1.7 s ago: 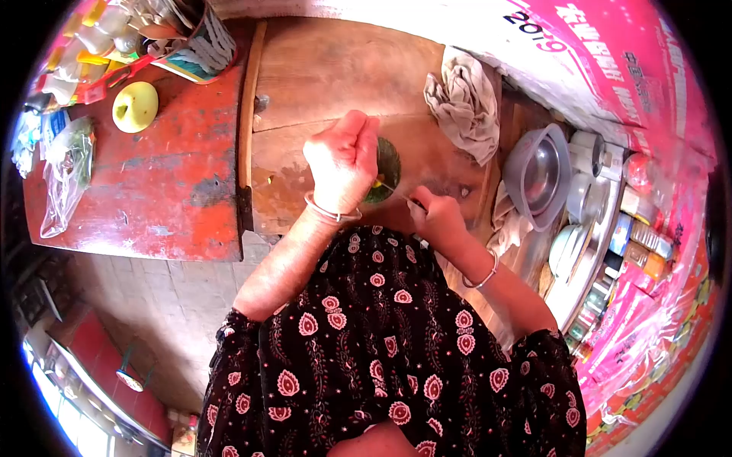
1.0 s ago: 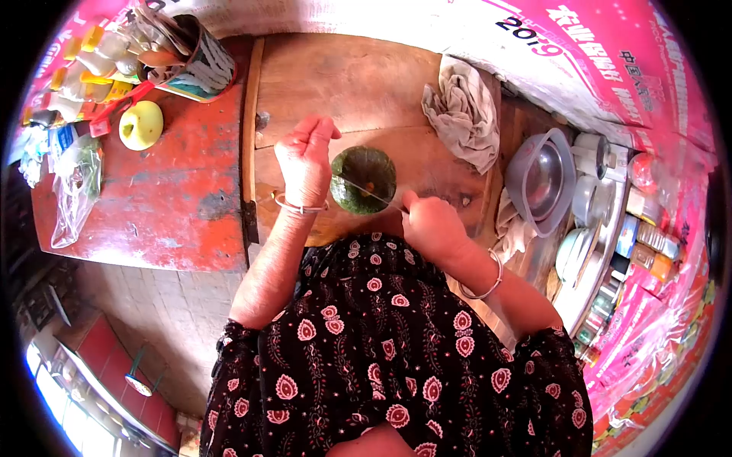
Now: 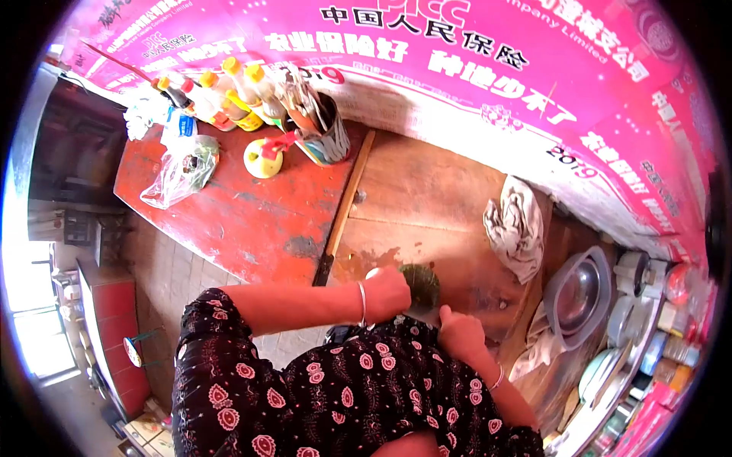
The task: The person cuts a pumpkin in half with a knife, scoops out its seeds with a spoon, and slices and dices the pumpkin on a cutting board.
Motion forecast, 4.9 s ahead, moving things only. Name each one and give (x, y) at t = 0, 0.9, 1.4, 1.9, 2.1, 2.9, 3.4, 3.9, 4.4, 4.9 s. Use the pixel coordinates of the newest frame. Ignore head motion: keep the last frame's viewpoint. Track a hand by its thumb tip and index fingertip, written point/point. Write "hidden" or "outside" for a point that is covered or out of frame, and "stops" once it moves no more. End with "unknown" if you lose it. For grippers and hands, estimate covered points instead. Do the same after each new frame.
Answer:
whole green pumpkin: (417, 289) (418, 282) (420, 277) (419, 276) (413, 279) (412, 277) (406, 277) (411, 276) hidden hidden
steel cleaver knife: (421, 314) (430, 307) (431, 298) (425, 298) (411, 301) (414, 289) (412, 284) (418, 277) (419, 259) (454, 253)
left hand: (391, 305)/(387, 300) (397, 312)/(391, 305) (403, 295)/(394, 290) (395, 289)/(392, 281) (386, 286)/(385, 274) (391, 270)/(391, 262) (381, 272)/(384, 240) (414, 288)/(389, 274) (403, 293)/(392, 274) (384, 299)/(391, 256)
right hand: (445, 322)/(447, 321) (444, 329)/(451, 323) (442, 309)/(448, 305) (440, 305)/(444, 304) (437, 305)/(441, 304) (440, 299)/(442, 297) (436, 301)/(440, 299) (434, 301)/(439, 295) (444, 292)/(454, 292) (468, 279)/(474, 276)

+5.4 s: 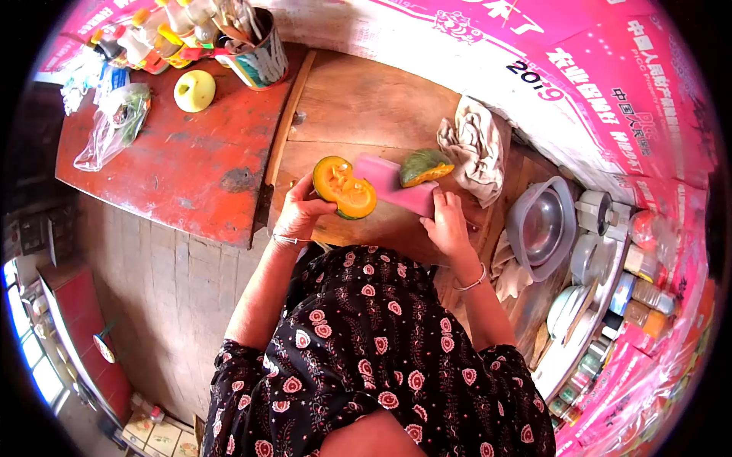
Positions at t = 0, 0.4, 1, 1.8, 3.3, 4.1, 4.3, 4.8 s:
larger pumpkin half: (426, 168) (426, 168) (439, 135) (323, 212) (84, 242) (56, 237) (50, 236) (51, 233)
smaller pumpkin half: (343, 187) (342, 169) (347, 159) (347, 134) stops
metal spoon: hidden hidden hidden hidden hidden (146, 242) (137, 246) (140, 176)
left hand: (333, 206)/(332, 168) (334, 178)/(317, 149) (336, 164)/(324, 150) (316, 169)/(356, 170) (172, 200)/(191, 195) (133, 194)/(160, 179) (123, 195)/(151, 175) (122, 199)/(145, 175)
right hand: (426, 218)/(437, 188) (432, 175)/(447, 157) (425, 125)/(423, 123) (362, 169)/(355, 161) (214, 31)/(222, 30) (142, 196)/(140, 190) (130, 214)/(136, 208) (143, 179)/(139, 171)

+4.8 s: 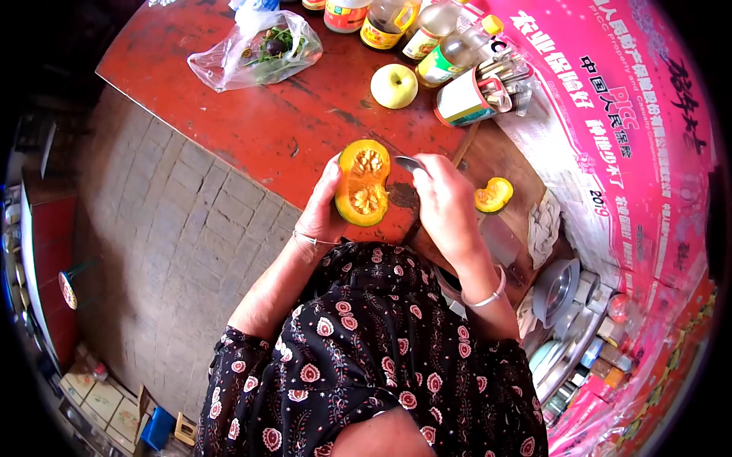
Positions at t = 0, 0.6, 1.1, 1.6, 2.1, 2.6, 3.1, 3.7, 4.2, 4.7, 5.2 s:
larger pumpkin half: (363, 183) (364, 185) (371, 202) (371, 191) (363, 164) (367, 156) (369, 156) (374, 141) (350, 128) (329, 127) (329, 132)
metal spoon: (414, 167) (375, 165) (460, 197) (382, 185) (368, 179) (438, 189) (440, 187) (387, 154) (372, 151) (379, 193) (367, 185)
clump of pumpkin seeds and pulp: hidden hidden hidden hidden (355, 182) (363, 182) (366, 183) (368, 167) (357, 152) (347, 149) (351, 150)
left hand: (336, 167)/(360, 152) (359, 177)/(354, 153) (366, 180)/(372, 163) (364, 171)/(370, 160) (348, 144)/(362, 135) (362, 138)/(366, 127) (373, 142)/(372, 131) (365, 120)/(368, 119) (341, 115)/(339, 114) (327, 117)/(319, 114) (332, 127)/(314, 118)
right hand: (419, 173)/(417, 161) (384, 175)/(390, 175) (389, 186)/(393, 186) (386, 192)/(389, 191) (374, 189)/(379, 187) (387, 151)/(390, 152) (374, 165)/(381, 171) (382, 153)/(377, 159) (366, 146)/(361, 151) (361, 130)/(350, 149) (340, 134)/(340, 146)

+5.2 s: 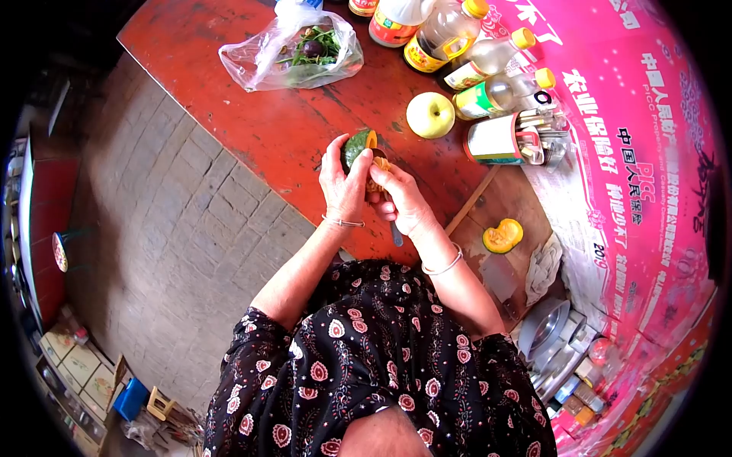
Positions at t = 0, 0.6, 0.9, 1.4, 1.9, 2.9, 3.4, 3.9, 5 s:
larger pumpkin half: (360, 157) (344, 149) (338, 153) (335, 153) (293, 159) (286, 167) (291, 161) (295, 150) (281, 152)
metal spoon: (392, 222) (382, 182) (362, 60) (331, 25) (368, 173) (334, 194) (361, 171) (360, 140) (339, 177)
clump of pumpkin seeds and pulp: (376, 175) (374, 162) (349, 53) (315, 54) stops
left hand: (365, 153)/(347, 138) (331, 135)/(331, 130) (328, 138)/(329, 133) (320, 140)/(324, 133) (271, 151)/(280, 143) (264, 159)/(274, 151) (276, 152)/(281, 140) (289, 143)/(283, 129) (256, 141)/(260, 131)
right hand: (374, 165)/(371, 175) (375, 150)/(374, 156) (337, 24)/(335, 47) (319, 29)/(319, 31) (364, 187)/(367, 180) (348, 200)/(347, 191) (362, 184)/(368, 180) (351, 138)/(347, 136) (346, 180)/(346, 177)

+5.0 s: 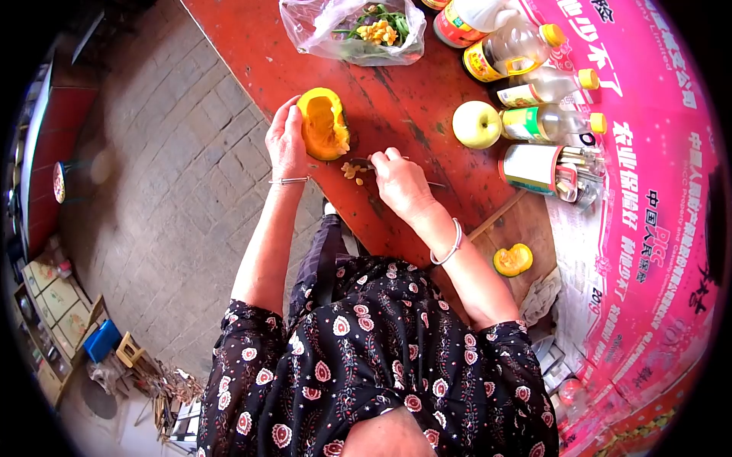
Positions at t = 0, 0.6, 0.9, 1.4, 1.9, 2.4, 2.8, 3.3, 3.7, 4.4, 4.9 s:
metal spoon: (373, 165) (380, 167) (385, 168) (367, 177) (385, 138) (424, 74) (401, 146) (411, 159) (406, 167) (424, 178) (411, 172)
left hand: (295, 107)/(302, 97) (273, 120)/(278, 112) (322, 185)/(318, 171) (358, 182)/(355, 163) (375, 140)/(371, 119) (358, 33)/(355, 15) (353, 39)/(360, 39) (372, 163)/(374, 156) (369, 174)/(371, 166) (381, 97)/(385, 93) (298, 87)/(306, 94)
right hand: (380, 169)/(380, 166) (388, 172)/(392, 170) (393, 174)/(396, 173) (376, 184)/(379, 184) (394, 147)/(398, 145) (432, 85)/(431, 83) (408, 155)/(406, 152) (414, 171)/(415, 166) (409, 178)/(411, 175) (427, 190)/(426, 188) (415, 182)/(411, 184)

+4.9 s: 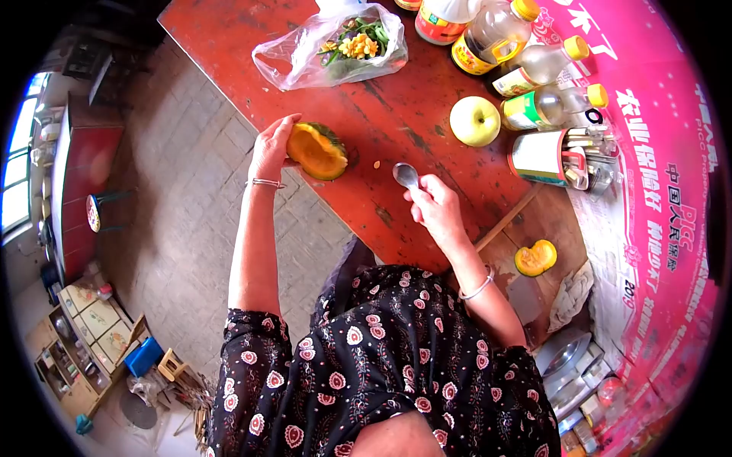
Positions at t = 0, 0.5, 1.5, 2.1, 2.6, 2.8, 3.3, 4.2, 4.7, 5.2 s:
larger pumpkin half: (316, 151) (356, 161) (388, 180) (388, 174) (390, 173) (392, 171) (399, 168) (396, 173) (401, 177) (406, 181)
metal spoon: (409, 179) (399, 149) (426, 160) (412, 152) (398, 167) (411, 157) (392, 176) (420, 155) (415, 167) (416, 179)
left hand: (288, 115)/(300, 119) (315, 134)/(340, 133) (336, 154)/(382, 144) (354, 158)/(371, 142) (357, 154)/(381, 140) (355, 150)/(382, 139) (360, 147)/(393, 140) (363, 150)/(388, 134) (372, 149)/(398, 135) (388, 157)/(405, 139)
right hand: (414, 189)/(411, 192) (397, 154)/(391, 151) (441, 185)/(439, 161) (424, 181)/(431, 158) (413, 187)/(411, 178) (421, 180)/(426, 170) (404, 197)/(407, 185) (434, 179)/(435, 158) (425, 185)/(426, 168) (429, 193)/(430, 185)

